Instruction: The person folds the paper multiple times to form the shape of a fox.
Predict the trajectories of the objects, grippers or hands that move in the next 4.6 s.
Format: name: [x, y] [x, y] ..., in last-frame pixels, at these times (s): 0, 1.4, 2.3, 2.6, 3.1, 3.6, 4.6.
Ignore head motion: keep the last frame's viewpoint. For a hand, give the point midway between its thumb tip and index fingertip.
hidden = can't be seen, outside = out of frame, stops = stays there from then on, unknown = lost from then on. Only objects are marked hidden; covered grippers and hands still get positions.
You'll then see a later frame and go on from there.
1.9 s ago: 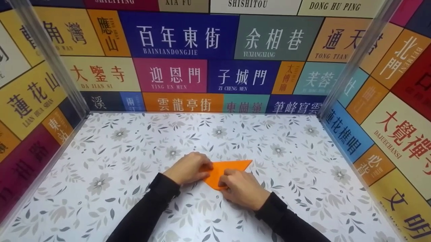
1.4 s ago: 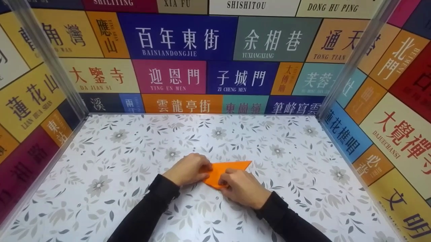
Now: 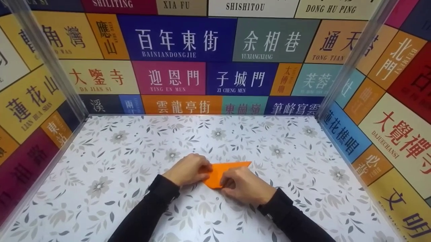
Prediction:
right hand: [225, 185] [225, 174] [223, 163] stops

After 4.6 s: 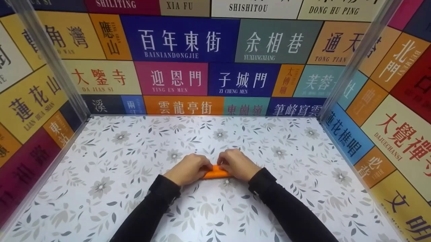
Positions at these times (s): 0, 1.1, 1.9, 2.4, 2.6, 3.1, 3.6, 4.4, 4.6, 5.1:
left hand: [214, 167] [218, 168] [220, 172] [219, 173] [219, 172] [218, 173] [213, 175] [204, 177] [205, 177] [213, 171]

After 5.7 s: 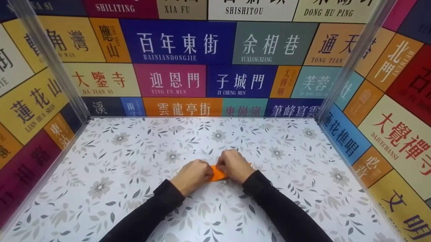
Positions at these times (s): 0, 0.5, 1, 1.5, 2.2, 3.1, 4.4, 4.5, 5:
right hand: [222, 164] [222, 163] [224, 160] [222, 170] [221, 175] [225, 174] [245, 171] stops

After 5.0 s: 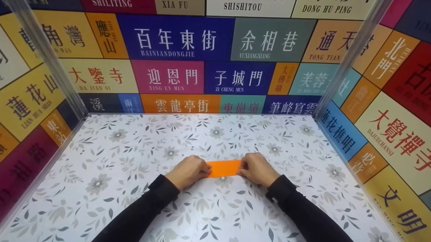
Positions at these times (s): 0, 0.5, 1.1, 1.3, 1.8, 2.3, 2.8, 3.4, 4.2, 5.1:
orange origami paper: [218, 169] [218, 169] [220, 168] [220, 168] [219, 168] [220, 168] [221, 169] [221, 169] [220, 164] [220, 143]
left hand: [215, 169] [215, 170] [217, 170] [218, 168] [219, 163] [217, 163] [218, 162] [219, 160] [218, 157] [220, 139]
right hand: [242, 168] [243, 168] [242, 166] [239, 166] [235, 167] [235, 166] [235, 167] [235, 167] [238, 162] [234, 150]

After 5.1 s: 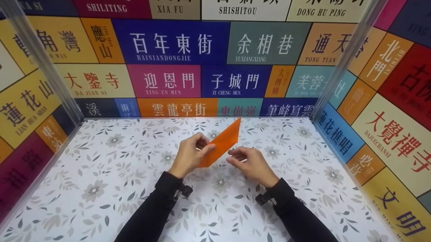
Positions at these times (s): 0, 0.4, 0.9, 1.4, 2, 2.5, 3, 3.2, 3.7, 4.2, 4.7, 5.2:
orange origami paper: [218, 147] [224, 148] [222, 150] [223, 154] [223, 153] [221, 154] [221, 155] [221, 153] [221, 153] [223, 161] [223, 159] [222, 157]
left hand: [217, 143] [222, 144] [223, 151] [224, 154] [223, 154] [222, 157] [225, 158] [224, 157] [224, 156] [227, 160] stops
right hand: [231, 154] [230, 153] [232, 153] [232, 153] [233, 151] [231, 153] [230, 153] [231, 152] [232, 151] [234, 148] [238, 143] [239, 142]

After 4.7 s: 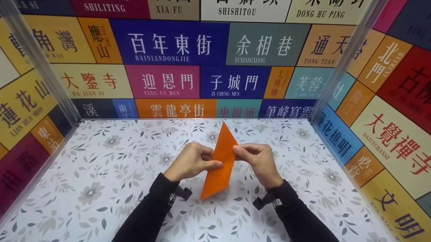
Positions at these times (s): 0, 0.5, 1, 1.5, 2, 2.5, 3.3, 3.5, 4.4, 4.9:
orange origami paper: [222, 161] [221, 160] [220, 159] [218, 155] [214, 155] [214, 164] [214, 174] [214, 175] [216, 177] [217, 177]
left hand: [223, 163] [224, 162] [221, 161] [219, 155] [216, 153] [215, 159] [208, 163] [205, 163] [215, 175] [217, 180]
right hand: [237, 145] [238, 144] [239, 143] [239, 142] [240, 141] [243, 141] [245, 162] stops

